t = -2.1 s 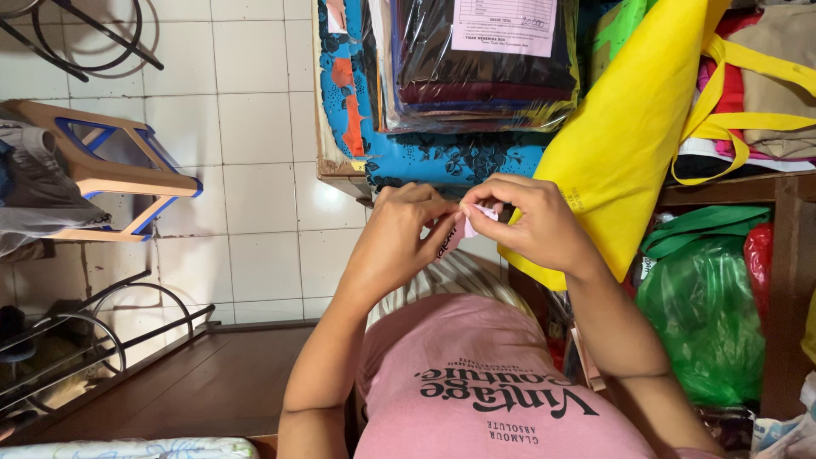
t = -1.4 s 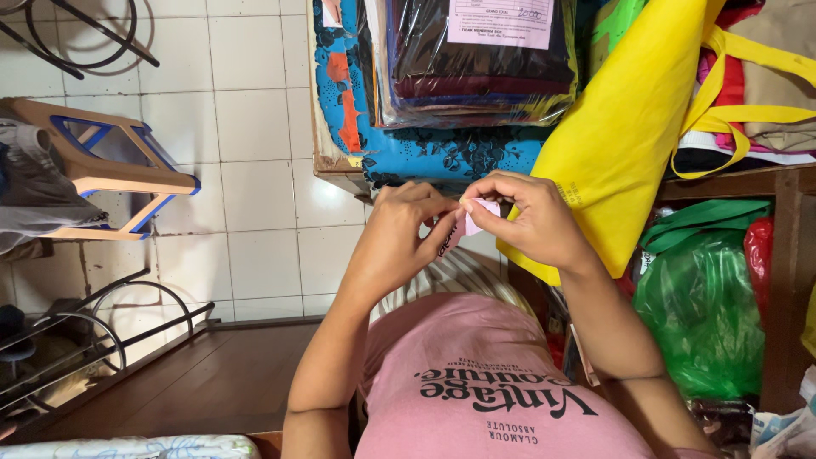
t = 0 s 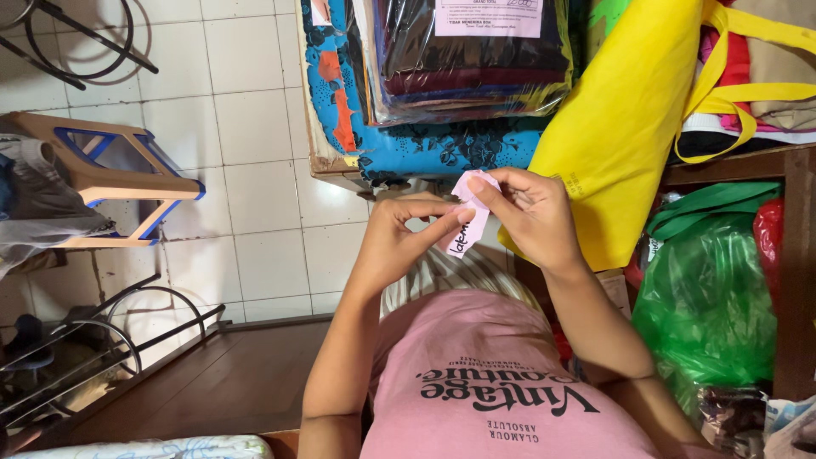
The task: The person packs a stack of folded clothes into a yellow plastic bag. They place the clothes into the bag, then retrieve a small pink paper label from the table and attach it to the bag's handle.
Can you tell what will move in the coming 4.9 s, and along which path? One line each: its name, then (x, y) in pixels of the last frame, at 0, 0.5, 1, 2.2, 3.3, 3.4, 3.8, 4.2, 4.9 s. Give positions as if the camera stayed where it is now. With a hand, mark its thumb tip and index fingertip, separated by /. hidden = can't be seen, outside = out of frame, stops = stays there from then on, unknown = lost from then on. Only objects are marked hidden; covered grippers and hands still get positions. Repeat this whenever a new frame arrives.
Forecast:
pink paper label with handwritten name: (464, 235) (455, 235) (439, 216) (402, 226) (410, 229) (411, 221) (416, 216) stops
blank pink paper scrap: (476, 187) (469, 187) (455, 190) (432, 196) (433, 183) (434, 179) (437, 180) (435, 178) (443, 167)
left hand: (462, 218)/(467, 209) (457, 219)/(458, 212) (445, 204)/(443, 195) (417, 205)/(408, 215) (426, 210)/(421, 199) (432, 213)/(426, 208) (430, 210)/(435, 207) (430, 206)/(435, 203) (434, 201)/(439, 195)
right hand: (479, 187)/(469, 187) (477, 203)/(473, 191) (460, 197)/(453, 187) (431, 209)/(432, 193) (440, 192)/(440, 186) (441, 194)/(442, 188) (446, 191)/(442, 196) stops

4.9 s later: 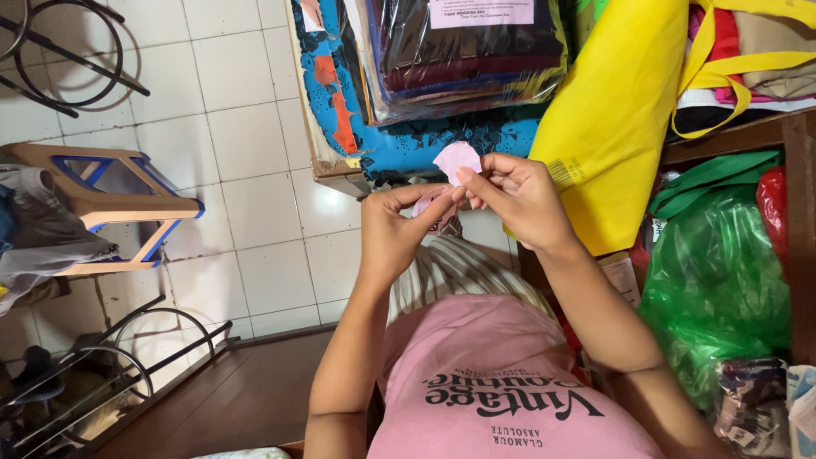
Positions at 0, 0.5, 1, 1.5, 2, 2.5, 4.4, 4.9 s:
pink paper label with handwritten name: (436, 210) (434, 210) (429, 209) (388, 206) (360, 215) (405, 195) (444, 142) (444, 142)
blank pink paper scrap: (458, 161) (459, 158) (457, 153) (438, 169) (424, 192) hidden hidden outside
yellow bag: (607, 121) (607, 121) (607, 121) (607, 121) (607, 121) (607, 121) (764, 80) (734, 55)
left hand: (453, 194)/(457, 188) (453, 196)/(455, 186) (446, 195)/(448, 186) (380, 182)/(391, 161) (376, 203)/(340, 166) (413, 208)/(367, 139) (574, 154)/(576, 122) (582, 121)/(600, 91)
right hand: (465, 179)/(462, 185) (466, 178)/(465, 187) (464, 170)/(459, 175) (450, 178)/(445, 160) (431, 184)/(425, 176) (430, 183)/(421, 184) (673, 25)/(693, 24) (618, 88)/(619, 92)

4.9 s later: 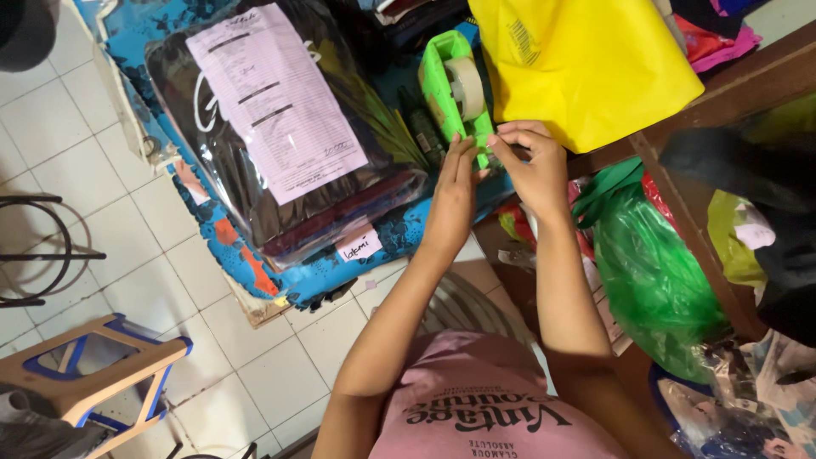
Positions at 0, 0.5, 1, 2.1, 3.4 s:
strip of clear tape: hidden hidden (502, 173) (488, 166) (367, 274)
left hand: (475, 176)/(477, 147) (473, 174)/(473, 148) (475, 173)/(472, 149) (457, 187)/(471, 143) (357, 284)/(353, 278)
right hand: (491, 139)/(495, 140) (495, 140)/(497, 146) (511, 179)/(508, 188) (492, 175)/(490, 190) (384, 285)/(380, 260)

